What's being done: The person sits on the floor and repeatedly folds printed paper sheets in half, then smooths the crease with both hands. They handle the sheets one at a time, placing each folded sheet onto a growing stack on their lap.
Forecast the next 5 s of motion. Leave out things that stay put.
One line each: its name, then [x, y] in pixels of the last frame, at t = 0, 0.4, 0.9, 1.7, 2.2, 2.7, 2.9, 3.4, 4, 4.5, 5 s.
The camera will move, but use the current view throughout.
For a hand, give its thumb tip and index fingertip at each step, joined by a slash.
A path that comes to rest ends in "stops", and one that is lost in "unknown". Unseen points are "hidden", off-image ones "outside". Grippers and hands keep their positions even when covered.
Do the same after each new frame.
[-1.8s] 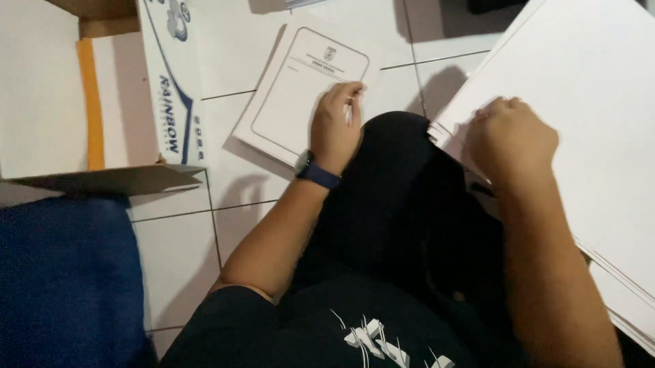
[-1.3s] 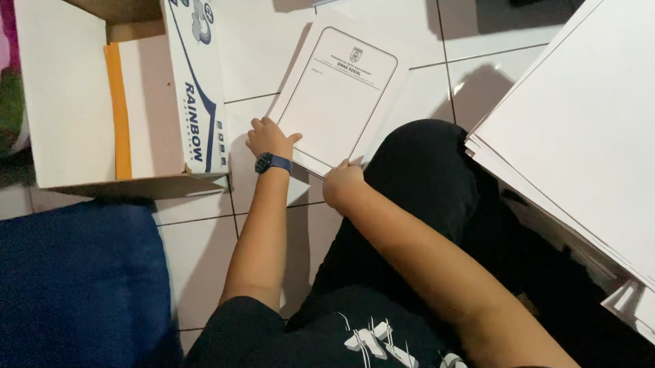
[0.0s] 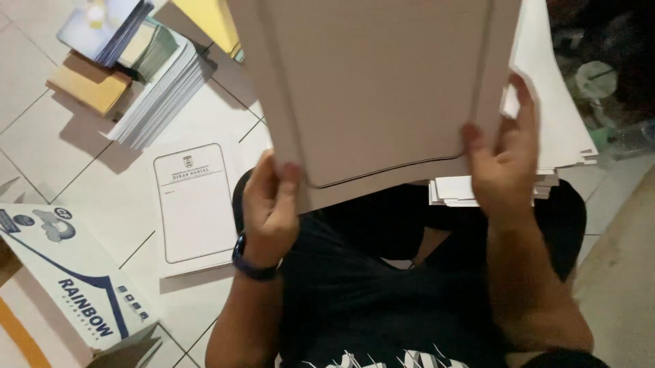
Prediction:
cream Dinas Sosial printed folder: [379, 82] [475, 82] [472, 86] [467, 79] [430, 82] [397, 87] [395, 83] [394, 91] [396, 79] [410, 85] [394, 79]
left hand: [282, 164]/[282, 188] [395, 113]/[397, 90] [411, 139]/[401, 95] [401, 133]/[399, 102] [340, 123]/[351, 110] [374, 118]/[367, 94] [369, 121]/[365, 95] [369, 121]/[363, 90] [357, 120]/[355, 96] [388, 178]/[390, 129] [352, 163]/[375, 130]
right hand: [466, 130]/[504, 83] [544, 127]/[548, 102] [545, 128]/[558, 105] [569, 84]/[537, 73] [392, 150]/[389, 137] [383, 157]/[391, 126] [378, 121]/[388, 91] [372, 42]/[386, 9] [449, 134]/[462, 105] [502, 125]/[528, 103] [534, 110]/[564, 95]

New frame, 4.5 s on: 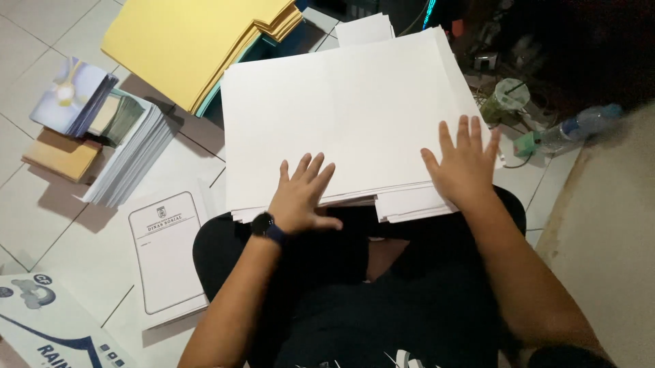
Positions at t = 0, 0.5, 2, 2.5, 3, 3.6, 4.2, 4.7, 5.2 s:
cream Dinas Sosial printed folder: [348, 121] [340, 126] [352, 133] [353, 122] stops
white Dinas Sosial printed folder: [167, 254] [167, 254] [167, 254] [167, 254] [167, 254] [167, 254] [167, 254] [167, 254] [179, 244]
left hand: [336, 206]/[332, 162] [307, 195]/[320, 164] [337, 93]/[327, 70] [336, 161]/[325, 137] [338, 165]/[332, 138] [352, 67]/[331, 44] [338, 183]/[337, 157] [166, 280]/[148, 280] [153, 295]/[144, 305]
right hand: [422, 148]/[444, 126] [448, 132]/[473, 115] [420, 133]/[436, 100] [328, 124]/[337, 93] [341, 83]/[350, 56] [417, 134]/[443, 104] [392, 147]/[423, 121] [200, 294]/[200, 253] [211, 304]/[213, 284]

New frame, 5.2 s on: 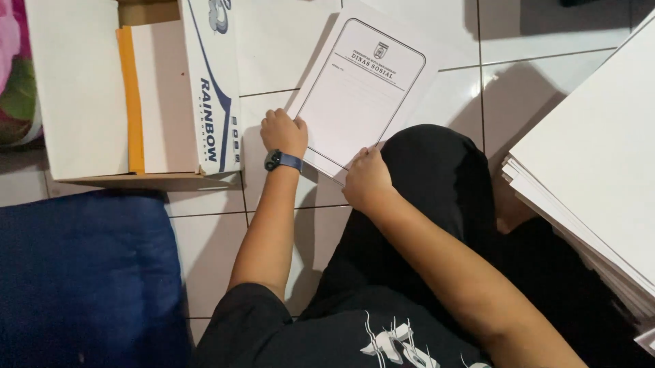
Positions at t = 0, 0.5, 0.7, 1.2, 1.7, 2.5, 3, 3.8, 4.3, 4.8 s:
white Dinas Sosial printed folder: [358, 97] [370, 82] [352, 53] outside outside outside outside outside stops
left hand: [300, 120]/[286, 120] [303, 114]/[307, 110] [279, 122]/[276, 111] outside outside outside outside outside outside outside
right hand: [345, 188]/[356, 169] [343, 175]/[357, 150] [377, 170]/[411, 125] outside outside outside outside outside outside outside

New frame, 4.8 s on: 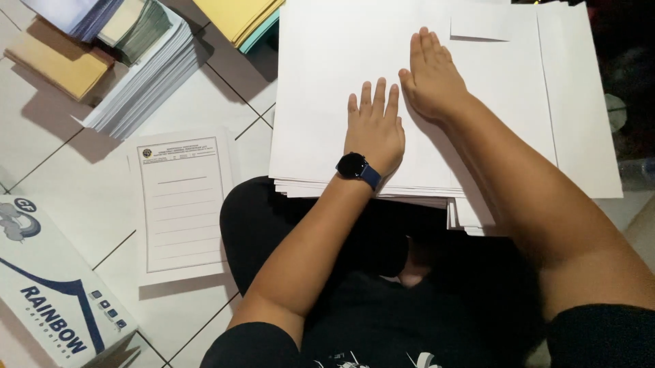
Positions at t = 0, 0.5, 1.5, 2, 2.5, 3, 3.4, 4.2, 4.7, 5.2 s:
white Dinas Sosial printed folder: [414, 97] [419, 99] [429, 93] [426, 96] [433, 99] [421, 96] [428, 102] stops
left hand: [400, 120]/[395, 86] [398, 116]/[396, 84] [432, 33]/[418, 8] [429, 35]/[427, 6] [426, 37]/[424, 7] [433, 71]/[423, 37] [409, 163]/[397, 132] [389, 168]/[391, 142] [175, 241]/[144, 246] [159, 246]/[146, 252]
right hand: [403, 70]/[416, 36] [407, 93]/[421, 58] [561, 157]/[556, 126] [545, 141]/[569, 105] [529, 61]/[548, 28] [528, 151]/[545, 117] [430, 134]/[459, 99] [377, 100]/[402, 65] [208, 278]/[198, 244] [221, 279]/[227, 256]

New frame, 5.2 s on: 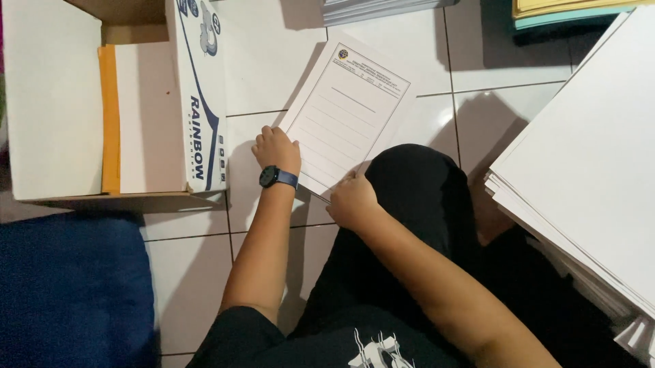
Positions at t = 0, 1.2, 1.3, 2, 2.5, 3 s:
white Dinas Sosial printed folder: [588, 164] [588, 164] [588, 164] outside [643, 194] [611, 179]
white folder with lined cover: [346, 118] [336, 103] [350, 38] outside outside outside
left hand: [295, 142]/[281, 139] [278, 136]/[281, 144] [261, 142]/[260, 165] outside outside outside
right hand: [329, 208]/[342, 193] [340, 192]/[359, 159] [394, 194]/[423, 151] outside outside outside

